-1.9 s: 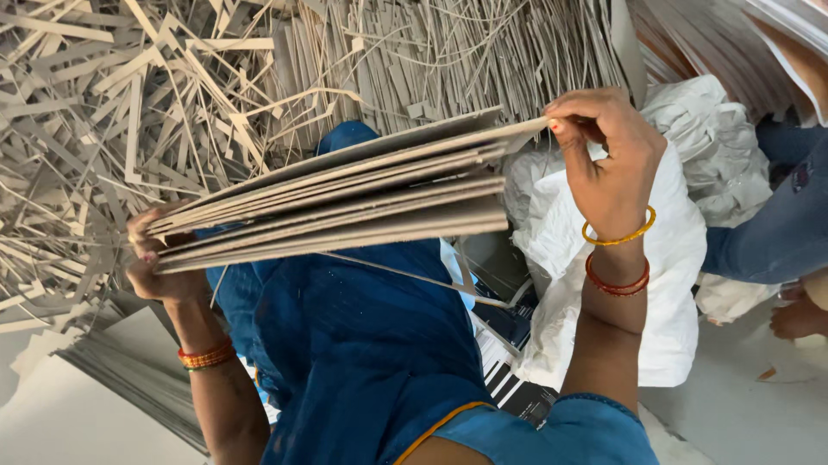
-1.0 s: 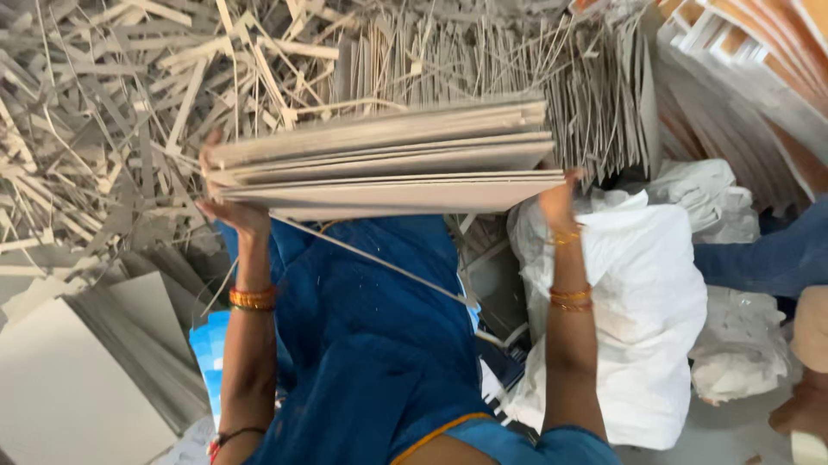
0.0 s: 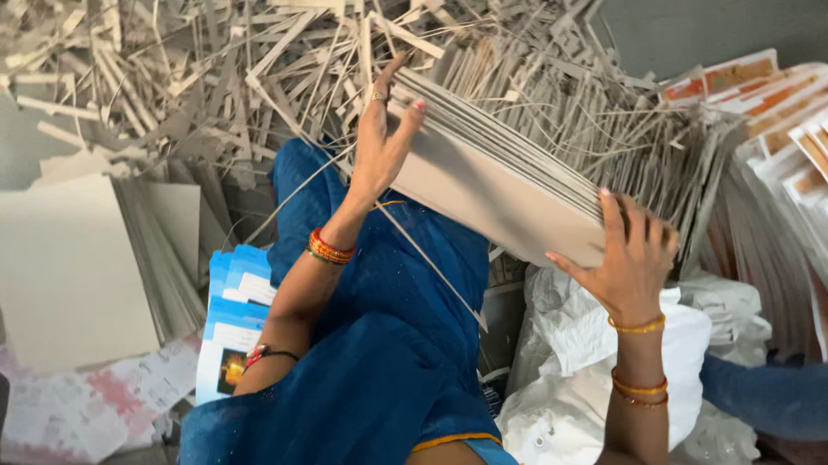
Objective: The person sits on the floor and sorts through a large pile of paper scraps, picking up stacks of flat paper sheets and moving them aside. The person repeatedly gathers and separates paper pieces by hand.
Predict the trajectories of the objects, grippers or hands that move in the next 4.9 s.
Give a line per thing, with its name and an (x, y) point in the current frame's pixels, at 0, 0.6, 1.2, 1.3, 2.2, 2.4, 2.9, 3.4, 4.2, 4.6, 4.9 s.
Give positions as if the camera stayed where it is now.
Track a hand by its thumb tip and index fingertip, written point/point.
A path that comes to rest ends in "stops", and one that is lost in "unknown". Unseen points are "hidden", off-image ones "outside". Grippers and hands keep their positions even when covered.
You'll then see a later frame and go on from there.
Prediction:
stack of grey cardboard sheets: (498, 174) (528, 199) (539, 224) (541, 226) (548, 192) (620, 190) (616, 121) (469, 117) (290, 194) (189, 256) (119, 278)
left hand: (414, 108)/(395, 63) (445, 150)/(458, 111) (433, 153)/(450, 127) (425, 147)/(447, 130) (467, 201)/(466, 170) (505, 171)/(498, 127) (474, 148)/(512, 137) (434, 170)/(400, 159) (307, 247)/(307, 236) (245, 305)/(238, 290) (183, 277)/(178, 265)
right hand: (553, 251)/(610, 193) (525, 245)/(581, 188) (423, 200)/(447, 138) (429, 198)/(455, 138) (618, 246)/(651, 233) (664, 251)/(688, 243) (653, 182)/(632, 151) (546, 148)/(518, 149) (461, 188)/(460, 181) (483, 113)/(478, 116) (585, 43)/(584, 66)

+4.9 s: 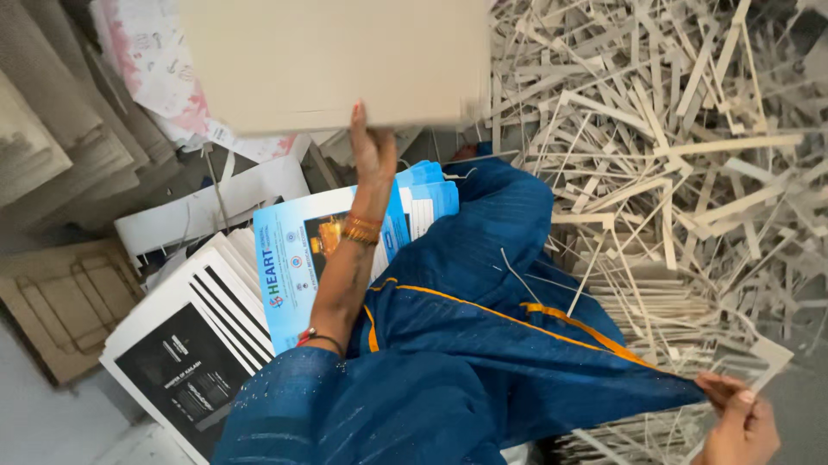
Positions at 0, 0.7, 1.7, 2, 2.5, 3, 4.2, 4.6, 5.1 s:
stack of grey cardboard sheets: (343, 52) (454, 44) stops
stack of grey cardboard sheets with offcut edges: hidden hidden outside outside outside outside outside outside (566, 389)
left hand: (357, 103)/(363, 90) (508, 208)/(514, 206) unknown
right hand: (742, 387)/(715, 390) (639, 279)/(649, 282) outside (554, 446)/outside outside outside (595, 419)/(617, 445) (582, 401)/(602, 425) (473, 399)/(466, 418)

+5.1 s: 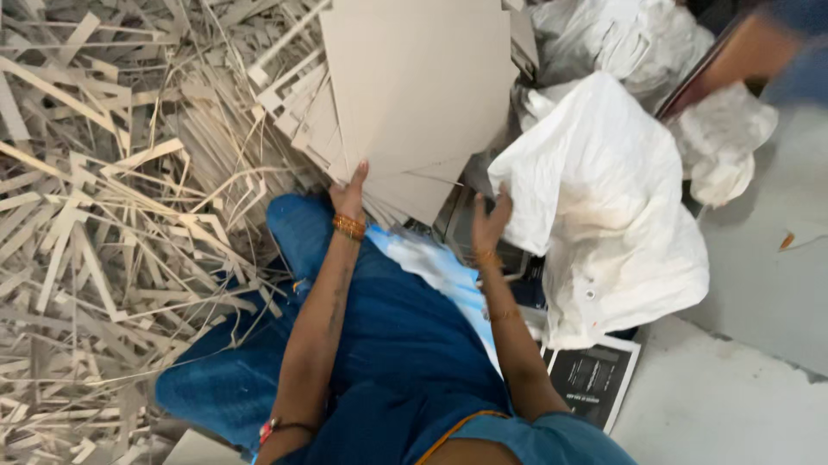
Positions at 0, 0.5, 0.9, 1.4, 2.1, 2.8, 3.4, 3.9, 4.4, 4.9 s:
stack of grey cardboard sheets with offcut edges: (408, 97) (419, 103) (437, 112) (433, 114) (327, 65) (322, 78) (293, 91) (281, 48) (294, 76) (230, 84)
left hand: (369, 165)/(355, 157) (377, 190)/(379, 188) (341, 99)/(326, 75) (365, 122)/(295, 61) (281, 134)/(202, 112) (255, 166)/(167, 133) (254, 124)/(206, 125) (228, 111)/(188, 118) (189, 150)/(142, 125) (208, 164)/(151, 153)
right hand: (470, 191)/(494, 178) (487, 122)/(477, 135) (486, 146)/(481, 143) (483, 163)/(492, 141) (411, 3)/outside (450, 11)/outside (341, 49)/(345, 25) outside outside outside

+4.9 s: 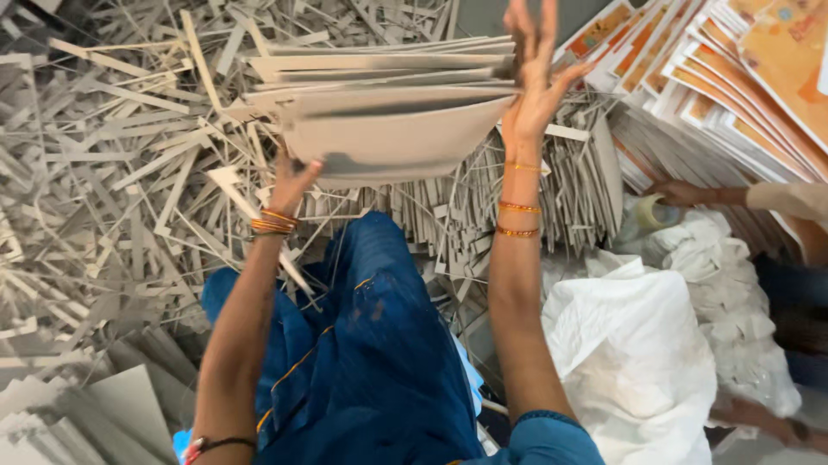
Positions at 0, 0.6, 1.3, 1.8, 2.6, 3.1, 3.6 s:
stack of grey cardboard sheets with offcut edges: (388, 114) (401, 123) (460, 120) (463, 146) (401, 158) (357, 164) (356, 179)
left hand: (324, 155)/(288, 124) (322, 129)/(290, 113) (383, 133)/(355, 124) (384, 160)/(359, 105) (323, 143)/(303, 103) (409, 172)/(417, 144) (34, 51)/outside
right hand: (585, 72)/(546, 12) (549, 110)/(528, 76) (511, 145)/(541, 118) (507, 176)/(519, 155) (453, 190)/(463, 169) (414, 190)/(430, 151) (420, 195)/(427, 173)

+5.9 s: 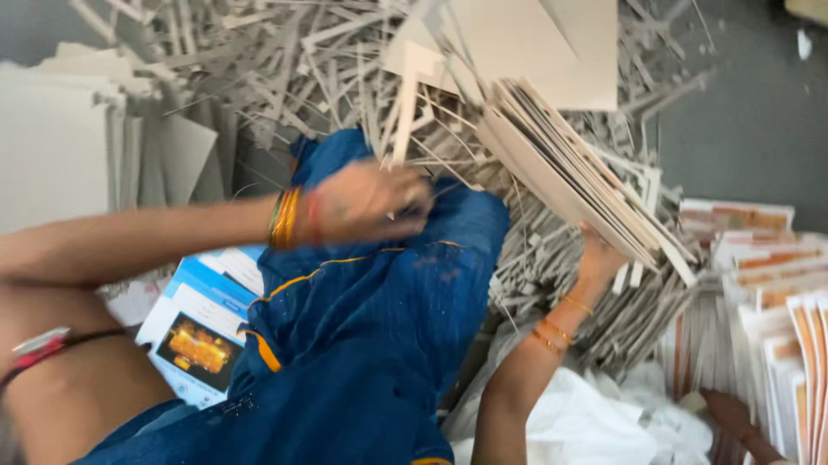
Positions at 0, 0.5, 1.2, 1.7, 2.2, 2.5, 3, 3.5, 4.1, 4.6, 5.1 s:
stack of grey cardboard sheets with offcut edges: (569, 174) (572, 198) (575, 222) (587, 221) (588, 223) (584, 227) (615, 272) (594, 283) (556, 226) (546, 238) (560, 244)
left hand: (489, 254)/(513, 211) (498, 143)/(527, 132) unknown
right hand: (602, 225)/(642, 219) (572, 239)/(600, 236) (583, 254)/(607, 249) (600, 260)/(632, 263) (612, 270)/(630, 274) (618, 280)/(636, 279) (618, 323)/(619, 325) (584, 330)/(592, 320) (569, 353)/(576, 326) (628, 333)/(630, 309) (635, 357)/(638, 339)

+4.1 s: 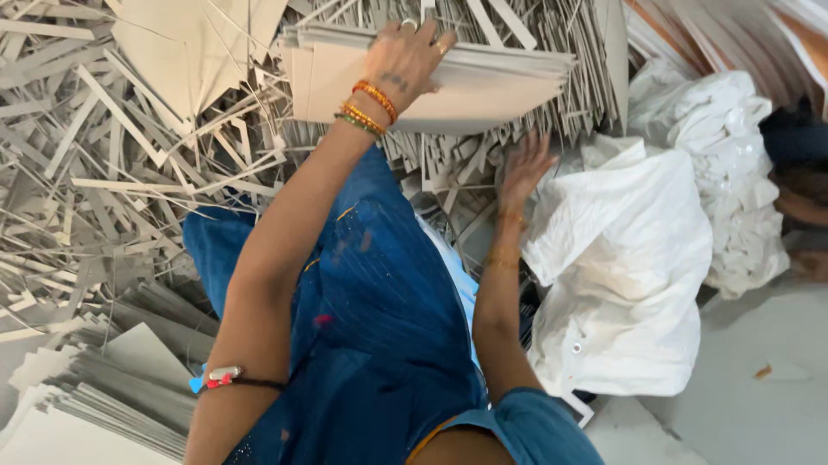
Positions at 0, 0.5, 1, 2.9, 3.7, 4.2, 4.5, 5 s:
stack of grey cardboard sheets with offcut edges: (433, 80) (443, 95) (458, 86) (543, 107) (566, 90) (576, 102) (404, 14) (133, 277)
left hand: (440, 88)/(452, 34) (432, 101)/(420, 54) (381, 84)/(313, 26) (231, 155)/(208, 142) (410, 167)/(401, 117) (450, 190)/(420, 171) (353, 140)/(322, 127) (175, 403)/(158, 397)
right hand: (565, 150)/(554, 119) (590, 83)/(572, 60) (617, 92)/(611, 69) (608, 100)/(627, 83) (669, 131)/(643, 73) (585, 142)/(552, 88) (473, 25)/outside (273, 204)/(247, 194)

